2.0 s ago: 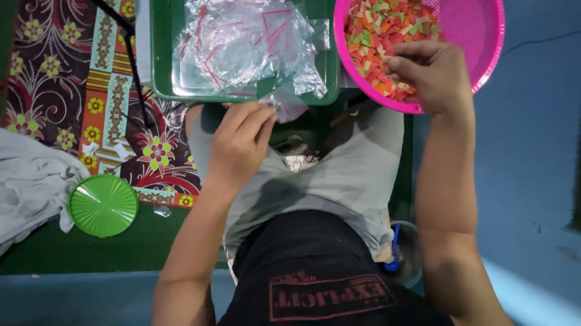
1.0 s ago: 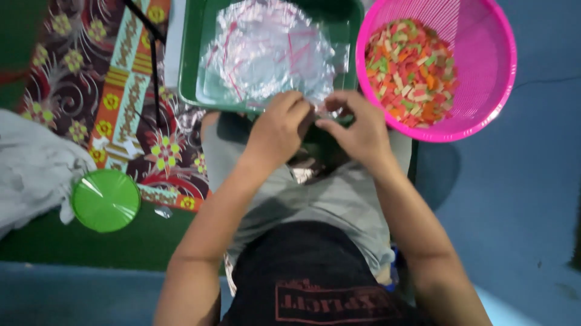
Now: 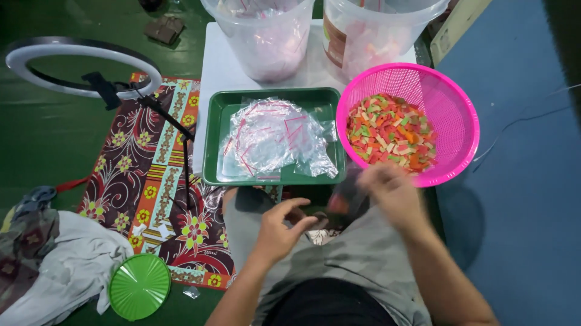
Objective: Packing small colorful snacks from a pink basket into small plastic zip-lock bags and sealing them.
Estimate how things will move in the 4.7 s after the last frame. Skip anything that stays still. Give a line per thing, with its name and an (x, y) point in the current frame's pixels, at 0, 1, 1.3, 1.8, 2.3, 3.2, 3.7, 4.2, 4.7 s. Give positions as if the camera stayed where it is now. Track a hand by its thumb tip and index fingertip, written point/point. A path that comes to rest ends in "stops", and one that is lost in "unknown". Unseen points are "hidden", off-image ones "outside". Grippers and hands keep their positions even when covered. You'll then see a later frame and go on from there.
small clear zip-lock bag: hidden hidden hidden (262, 160) (319, 223) (317, 221) (316, 218) (318, 228) (310, 220)
left hand: (316, 220)/(310, 204) (266, 169)/(263, 166) (248, 148)/(244, 143) (251, 157)/(253, 157) (313, 228)/(311, 221) (314, 225)/(313, 221) (314, 229)/(314, 230) (301, 248)/(304, 245) (302, 223)/(304, 218)
right hand: (362, 183)/(363, 179) (327, 244)/(321, 236) (323, 242)/(318, 234) (313, 238)/(315, 206) (324, 219)/(325, 214) (314, 227)/(321, 218) (321, 224)/(323, 222) (330, 235)/(331, 236) (384, 152)/(387, 133)

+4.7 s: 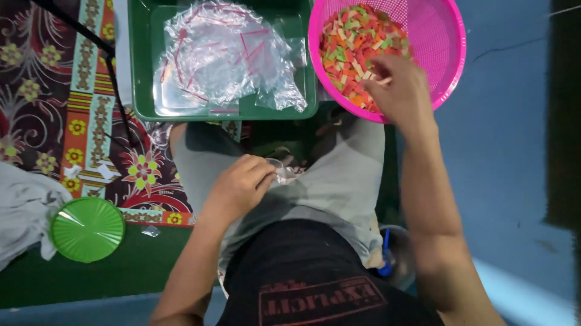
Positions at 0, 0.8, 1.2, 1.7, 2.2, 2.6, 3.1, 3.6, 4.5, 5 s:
small clear zip-lock bag: (281, 170) (272, 164) (255, 127) (259, 107) (268, 102) (286, 117) (286, 169) (290, 172) hidden hidden
small colorful snack piece: hidden hidden (366, 72) (350, 68) (269, 95) hidden hidden hidden hidden hidden
left hand: (272, 174)/(274, 168) (260, 166)/(262, 161) (247, 135)/(244, 131) (251, 115)/(252, 112) (265, 104)/(254, 96) (277, 126)/(282, 120) (278, 172)/(282, 164) (281, 175)/(282, 166) (261, 177)/(263, 164) (253, 74)/(265, 53)
right hand: (368, 84)/(373, 59) (372, 76)/(372, 68) (372, 75)/(369, 69) (352, 74)/(352, 61) (279, 101)/(270, 87) (291, 128)/(295, 111) (296, 168)/(296, 162) (299, 169)/(299, 165) (286, 165)/(281, 161) (290, 204)/(283, 195)

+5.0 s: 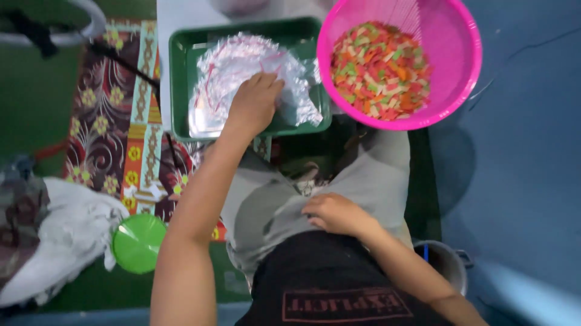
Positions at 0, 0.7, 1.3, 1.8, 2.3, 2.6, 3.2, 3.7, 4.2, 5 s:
small clear zip-lock bag: hidden (291, 144) (310, 190) (301, 187) (303, 179) (295, 182) (288, 182) (289, 181) (291, 182) (287, 147)
left hand: (272, 103)/(281, 84) (286, 146)/(278, 137) (302, 194)/(306, 183) (295, 194)/(296, 187) (290, 185)/(288, 179) (280, 205)/(295, 187) (280, 194)/(283, 187) (277, 195)/(282, 189) (280, 196)/(285, 190) (284, 151)/(284, 139)
right hand: (311, 222)/(304, 213) (305, 187)/(309, 153) (318, 191)/(314, 186) (304, 193)/(312, 186) (319, 184)/(321, 184) (315, 189)/(317, 187) (372, 96)/(381, 69) (369, 94)/(370, 94) (374, 108)/(371, 105) (313, 138)/(320, 124)

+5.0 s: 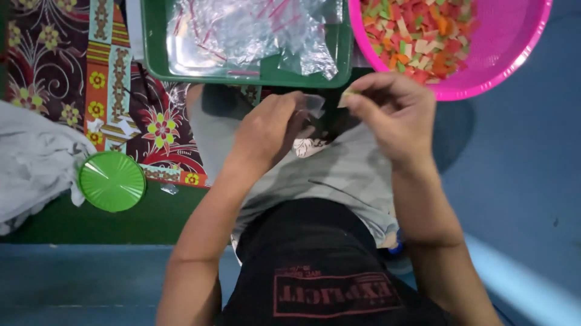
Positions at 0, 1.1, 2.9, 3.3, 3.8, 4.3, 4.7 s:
small clear zip-lock bag: (310, 107) (315, 136) hidden hidden hidden hidden hidden
small clear zip-lock bag: hidden hidden hidden hidden hidden (246, 65) (310, 137)
left hand: (305, 112)/(308, 97) (308, 139)/(315, 121) (304, 155)/(306, 143) (279, 104)/(275, 95) (246, 53)/(247, 55) (249, 52)/(220, 63) (311, 123)/(281, 138)
right hand: (344, 100)/(355, 83) (324, 135)/(327, 131) outside (346, 133)/(345, 123) (338, 160)/(332, 151) (318, 151)/(312, 145) (321, 156)/(322, 111)

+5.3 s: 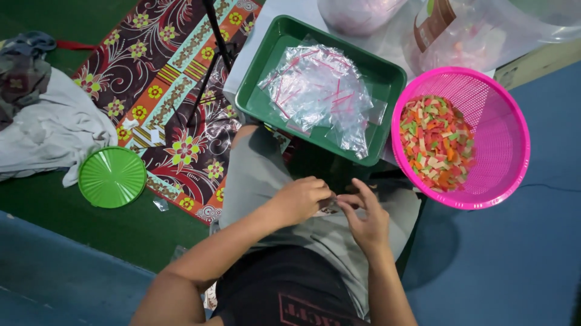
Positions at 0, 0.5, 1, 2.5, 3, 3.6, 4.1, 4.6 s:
small clear zip-lock bag: (334, 201) (336, 204) (332, 202) (320, 208) (321, 202) (318, 179) (318, 178) (328, 193)
left hand: (326, 203)/(331, 197) (327, 206)/(326, 204) (329, 212)/(323, 209) (312, 210)/(315, 209) (318, 207)/(319, 202) (315, 179)/(314, 171) (313, 177)/(309, 178) (320, 197)/(322, 193)
right hand: (339, 203)/(354, 177) (339, 201)/(356, 197) (332, 205)/(336, 204) (420, 162)/(422, 158) (430, 156)/(434, 147) (328, 172)/(330, 161) (328, 171)/(326, 164) (332, 199)/(338, 184)

